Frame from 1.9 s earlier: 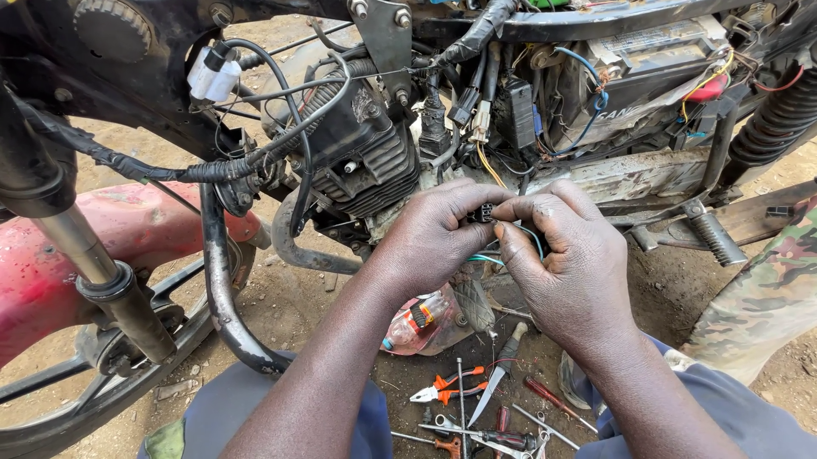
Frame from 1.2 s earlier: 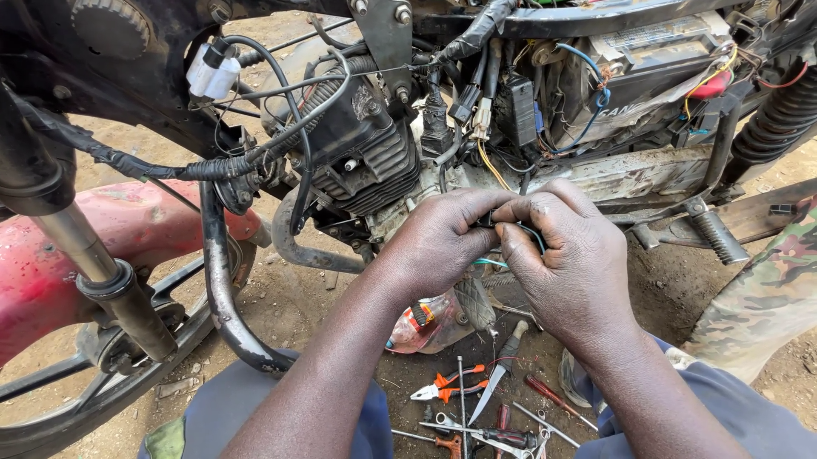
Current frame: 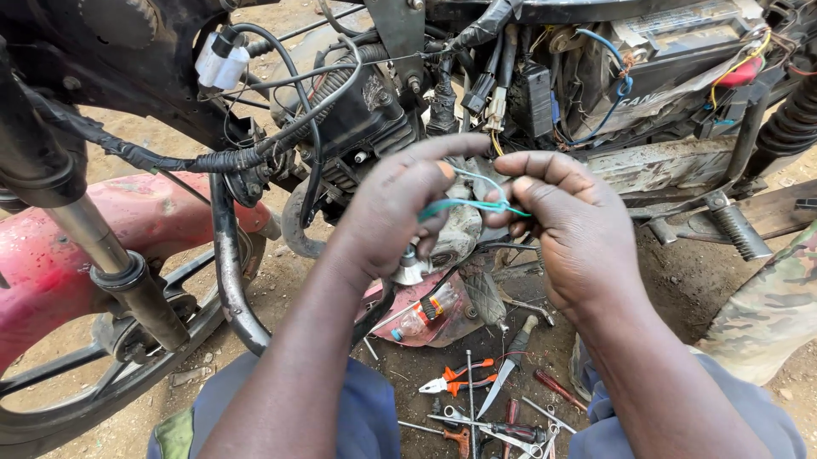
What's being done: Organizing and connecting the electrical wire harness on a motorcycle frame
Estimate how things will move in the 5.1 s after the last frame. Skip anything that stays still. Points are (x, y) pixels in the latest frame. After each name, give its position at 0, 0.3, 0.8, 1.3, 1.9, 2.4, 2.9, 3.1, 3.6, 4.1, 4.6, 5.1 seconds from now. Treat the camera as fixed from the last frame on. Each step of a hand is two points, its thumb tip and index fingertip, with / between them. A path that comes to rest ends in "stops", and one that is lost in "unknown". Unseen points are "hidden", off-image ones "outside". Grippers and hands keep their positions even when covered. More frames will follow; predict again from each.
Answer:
test bulb with green and blue wires: (444, 204) (405, 187) (405, 193) (408, 193) (412, 193) (407, 191) (436, 231) (458, 237) (490, 238) (476, 217) (487, 242) (495, 244)
small black multi-pin connector: hidden hidden hidden hidden hidden hidden (451, 192) (460, 195) (487, 193) (490, 193) (493, 193) (471, 192)
left hand: (445, 180)/(490, 147) (409, 167)/(439, 144) (405, 163)/(430, 153) (408, 161)/(431, 153) (410, 161)/(431, 160) (409, 160)/(430, 157) (450, 204)/(462, 184) (465, 210)/(476, 192) (493, 207)/(497, 191) (460, 198)/(474, 194) (499, 207)/(508, 191) (519, 226)/(525, 192)
right hand: (513, 186)/(498, 165) (450, 212)/(449, 216) (436, 218)/(433, 219) (442, 209)/(434, 223) (444, 203)/(440, 224) (445, 210)/(436, 226) (507, 184)/(500, 169) (541, 180)/(532, 161) (536, 222)/(530, 186) (611, 163)/(549, 185) (507, 228)/(509, 216) (529, 213)/(524, 218)

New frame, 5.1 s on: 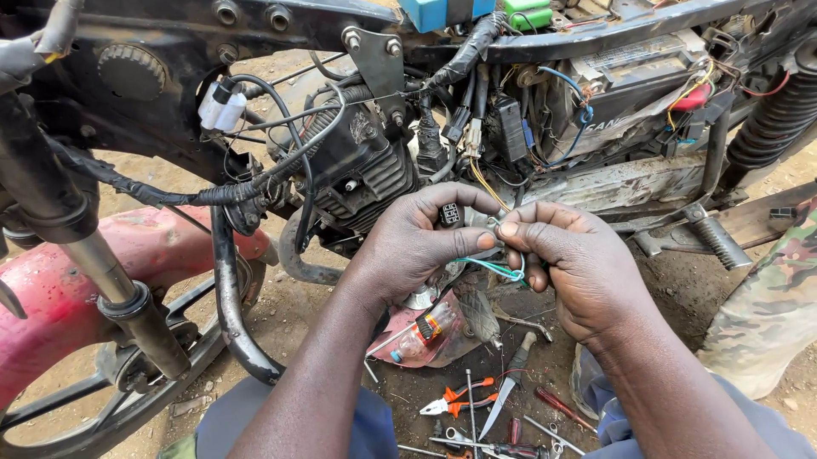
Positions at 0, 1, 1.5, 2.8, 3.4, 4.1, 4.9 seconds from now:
test bulb with green and blue wires: (475, 260) (461, 253) (472, 256) (460, 229) (465, 243) (465, 249) (464, 253)
small black multi-pin connector: (449, 213) (440, 210) (449, 215) (463, 184) (475, 206) (481, 213) (483, 216)
left hand: (494, 243)/(499, 211) (478, 221)/(468, 226) (484, 225)/(474, 237) (468, 200)/(476, 176) (477, 220)/(492, 198) (478, 228)/(499, 201) (478, 233)/(503, 206)
right hand: (506, 230)/(502, 235) (475, 242)/(485, 227) (494, 242)/(497, 245) (497, 214)/(497, 201) (509, 210)/(510, 207) (514, 214)/(509, 206) (513, 218)/(507, 209)

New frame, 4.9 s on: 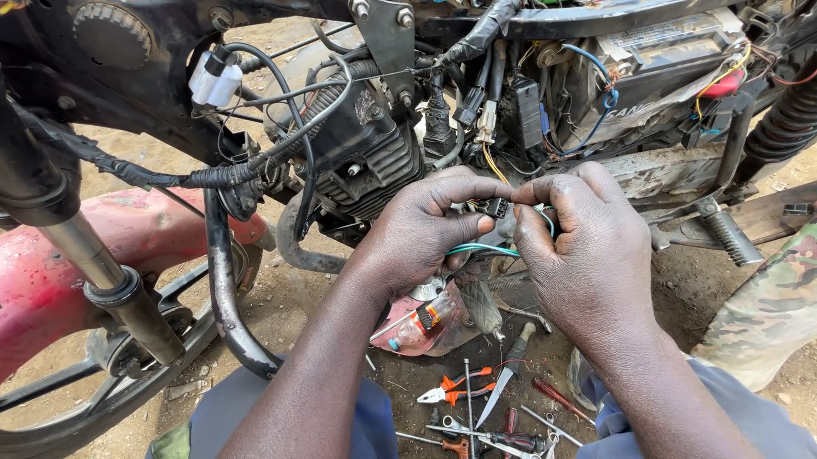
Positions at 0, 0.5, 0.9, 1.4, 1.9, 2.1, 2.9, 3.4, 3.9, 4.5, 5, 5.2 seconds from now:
test bulb with green and blue wires: (475, 246) (475, 247) (462, 212) (471, 234) (471, 238) (474, 237) (483, 252) (468, 253) (450, 242) (461, 258) (450, 251) (446, 258)
small black multi-pin connector: (497, 207) (495, 208) (446, 161) (476, 187) (475, 192) (450, 190) (462, 211) hidden hidden hidden hidden hidden
left hand: (491, 225)/(519, 196) (491, 225)/(517, 200) (450, 178)/(459, 155) (481, 211)/(492, 179) (477, 216)/(501, 184) (496, 212)/(498, 181) (512, 226)/(517, 207) (501, 213)/(486, 221) (490, 214)/(488, 225) (502, 231)/(485, 229) (484, 225)/(478, 222) (486, 229)/(478, 236)
right hand: (529, 210)/(523, 199) (526, 210)/(522, 200) (567, 194)/(549, 176) (528, 196)/(522, 204) (528, 203)/(531, 206) (518, 204)/(525, 213) (523, 212)/(528, 204) (527, 207)/(525, 205) (508, 220)/(507, 214) (523, 210)/(521, 233) (501, 231)/(513, 174) (498, 218)/(500, 213)

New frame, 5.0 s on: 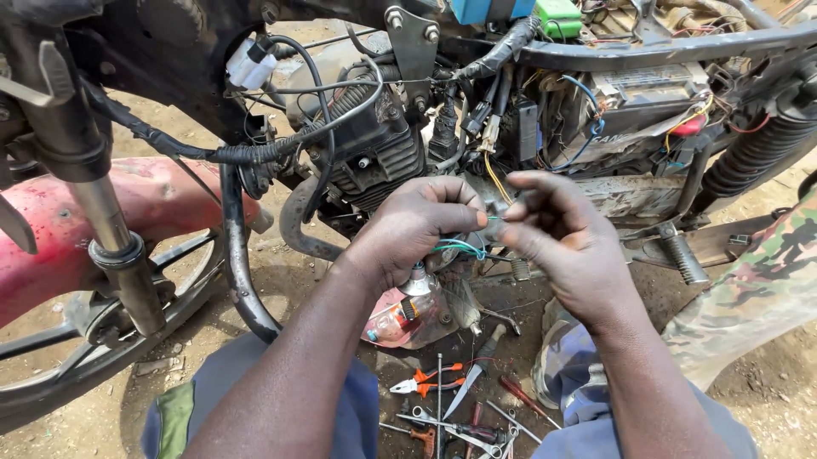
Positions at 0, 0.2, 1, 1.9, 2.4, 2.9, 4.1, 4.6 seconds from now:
test bulb with green and blue wires: (452, 244) (448, 249) (465, 255) (462, 232) (468, 234) (474, 239) stops
small black multi-pin connector: hidden hidden hidden (481, 191) (484, 198) (490, 209) stops
left hand: (486, 223)/(480, 220) (485, 227)/(478, 232) (497, 225)/(492, 221) (480, 210)/(496, 182) (483, 212)/(492, 194) (488, 225)/(501, 203) (491, 230)/(502, 207) (488, 229)/(501, 212)
right hand: (498, 230)/(513, 182) (497, 218)/(499, 214) (532, 190)/(535, 205) (535, 203)/(539, 185) (526, 201)/(530, 193) (524, 210)/(525, 202) (515, 212)/(512, 200) (516, 218)/(507, 208)

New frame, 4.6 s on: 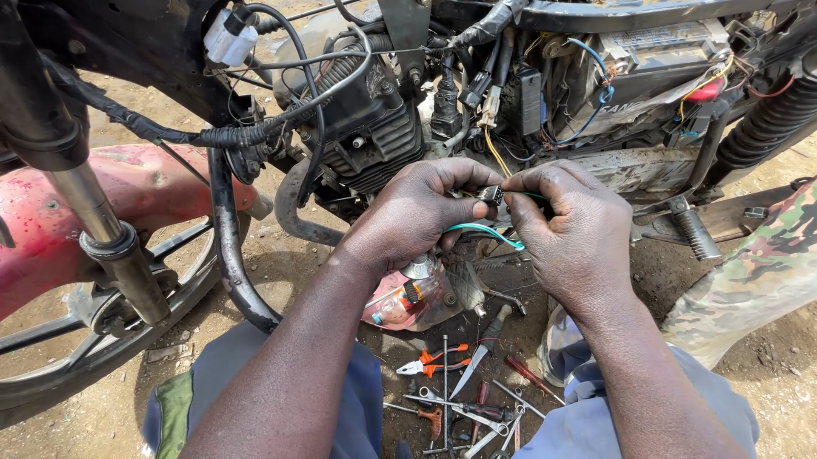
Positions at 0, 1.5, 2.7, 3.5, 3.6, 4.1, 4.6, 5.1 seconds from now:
test bulb with green and blue wires: (472, 227) (466, 201) stops
small black multi-pin connector: (492, 195) (475, 208) stops
left hand: (490, 210)/(503, 192) (486, 163)/(481, 185) (483, 193)/(487, 201) stops
right hand: (519, 198)/(510, 187) (492, 211)/(496, 201) (498, 197)/(493, 187) (493, 200)/(492, 202) (495, 200)/(495, 206) (498, 198)/(492, 205) (493, 197)/(491, 209) (490, 197)/(492, 210)

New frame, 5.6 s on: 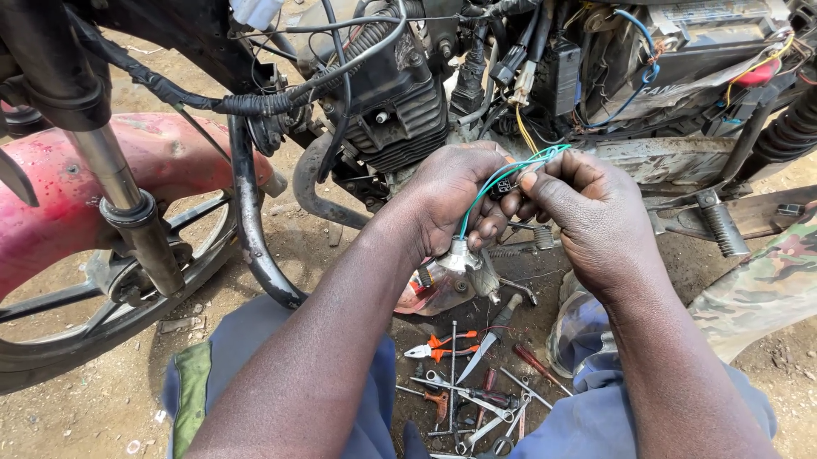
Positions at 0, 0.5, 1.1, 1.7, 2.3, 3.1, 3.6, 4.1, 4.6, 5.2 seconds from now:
right hand: (523, 178)/(528, 196) (522, 175)/(532, 194) (520, 179)/(525, 190) (525, 186)/(528, 189) (521, 185)/(524, 187) stops

